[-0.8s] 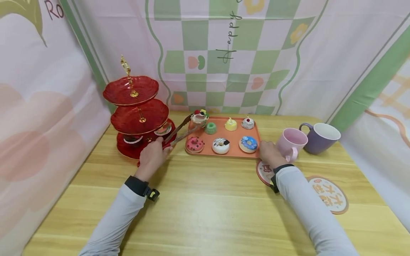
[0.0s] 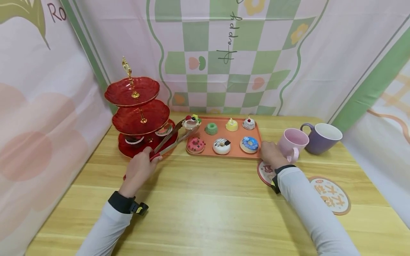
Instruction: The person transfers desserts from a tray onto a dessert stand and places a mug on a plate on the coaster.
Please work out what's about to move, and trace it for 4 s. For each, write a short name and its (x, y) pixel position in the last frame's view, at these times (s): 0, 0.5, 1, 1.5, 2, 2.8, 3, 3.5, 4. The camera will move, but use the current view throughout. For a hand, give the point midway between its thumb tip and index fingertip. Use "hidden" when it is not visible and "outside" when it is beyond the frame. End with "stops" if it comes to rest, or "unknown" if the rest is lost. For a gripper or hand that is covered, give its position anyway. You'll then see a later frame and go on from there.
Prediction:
metal tongs with red handles: (165, 144) (152, 151) (144, 155) (137, 161) (130, 166) (122, 170) (121, 171) (121, 171) (119, 175)
fruit-topped cupcake: (192, 123) (180, 127) (172, 131) (167, 135) (160, 138) (150, 143) stops
left hand: (163, 158) (149, 166) (141, 169) (134, 177) (128, 182) (118, 186) (117, 187) stops

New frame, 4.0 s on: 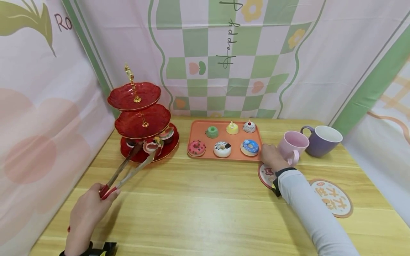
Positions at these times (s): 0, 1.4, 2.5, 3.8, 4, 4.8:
metal tongs with red handles: (121, 177) (148, 165) (169, 163) (167, 158) (164, 155) (153, 143)
pink donut with sprinkles: (197, 149) (197, 149) (197, 149) (196, 140) (194, 136) (182, 120)
left hand: (117, 191) (144, 178) (164, 176) (161, 172) (160, 171) (149, 158)

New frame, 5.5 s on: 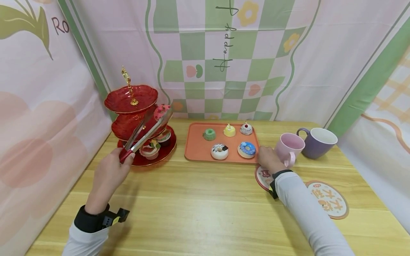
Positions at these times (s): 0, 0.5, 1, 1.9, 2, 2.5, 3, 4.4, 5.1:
metal tongs with red handles: (136, 139) (135, 135) (135, 137) (137, 140) (137, 140) (143, 138) (151, 141) (175, 158) (187, 163)
pink donut with sprinkles: (163, 112) (156, 110) (155, 112) (153, 119) stops
left hand: (134, 156) (131, 153) (133, 155) (134, 156) (134, 156) (139, 156) (147, 157) (172, 172) (180, 177)

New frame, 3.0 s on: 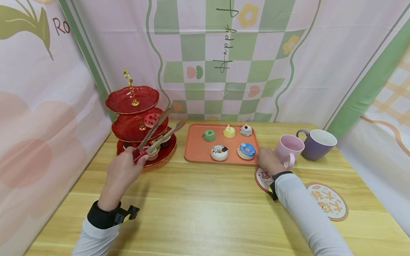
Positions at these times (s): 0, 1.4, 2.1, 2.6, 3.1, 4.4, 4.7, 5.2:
metal tongs with red handles: (151, 142) (175, 158) (187, 163) (192, 166) (193, 165) (189, 163) (183, 163) (171, 157)
white donut with chocolate drizzle: (219, 153) (219, 153) (219, 153) (219, 153) (219, 153) (216, 147) (212, 145) (200, 136)
left hand: (147, 157) (171, 173) (180, 178) (185, 182) (185, 180) (183, 180) (178, 178) (166, 172)

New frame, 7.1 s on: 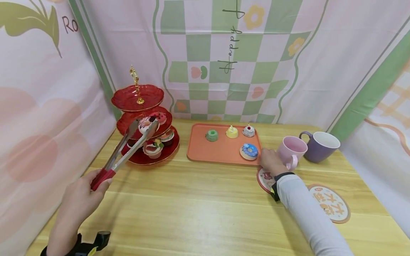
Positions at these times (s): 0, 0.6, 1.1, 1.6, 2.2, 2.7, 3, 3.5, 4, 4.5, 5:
metal tongs with red handles: (117, 159) (102, 156) (105, 151) (104, 149) (104, 149) (106, 155) (112, 161) (127, 164) (144, 163) (166, 163) (183, 162)
white donut with chocolate drizzle: (147, 125) (130, 123) (131, 120) (129, 120) (134, 123) stops
left hand: (112, 176) (98, 176) (102, 169) (100, 168) (101, 169) (101, 175) (107, 180) (125, 180) (141, 177) (161, 177) (179, 173)

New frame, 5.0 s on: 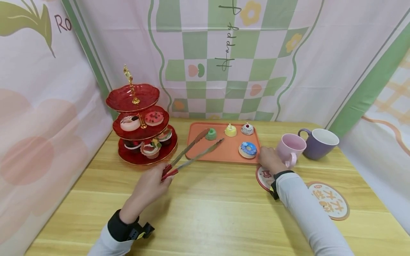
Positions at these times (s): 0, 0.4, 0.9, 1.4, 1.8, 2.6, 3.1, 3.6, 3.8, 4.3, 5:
metal tongs with red handles: (181, 161) (193, 161) (205, 161) (213, 159) (219, 159) (221, 159) (213, 159) (200, 160) (195, 161) (183, 159) (166, 158)
blue frosted donut: (247, 149) (247, 149) (247, 149) (247, 149) (247, 149) (247, 148) (242, 147) (229, 147) (225, 145) (215, 139) (200, 134)
left hand: (178, 173) (188, 175) (199, 173) (207, 170) (212, 169) (213, 170) (207, 170) (192, 175) (188, 175) (177, 173) (159, 173)

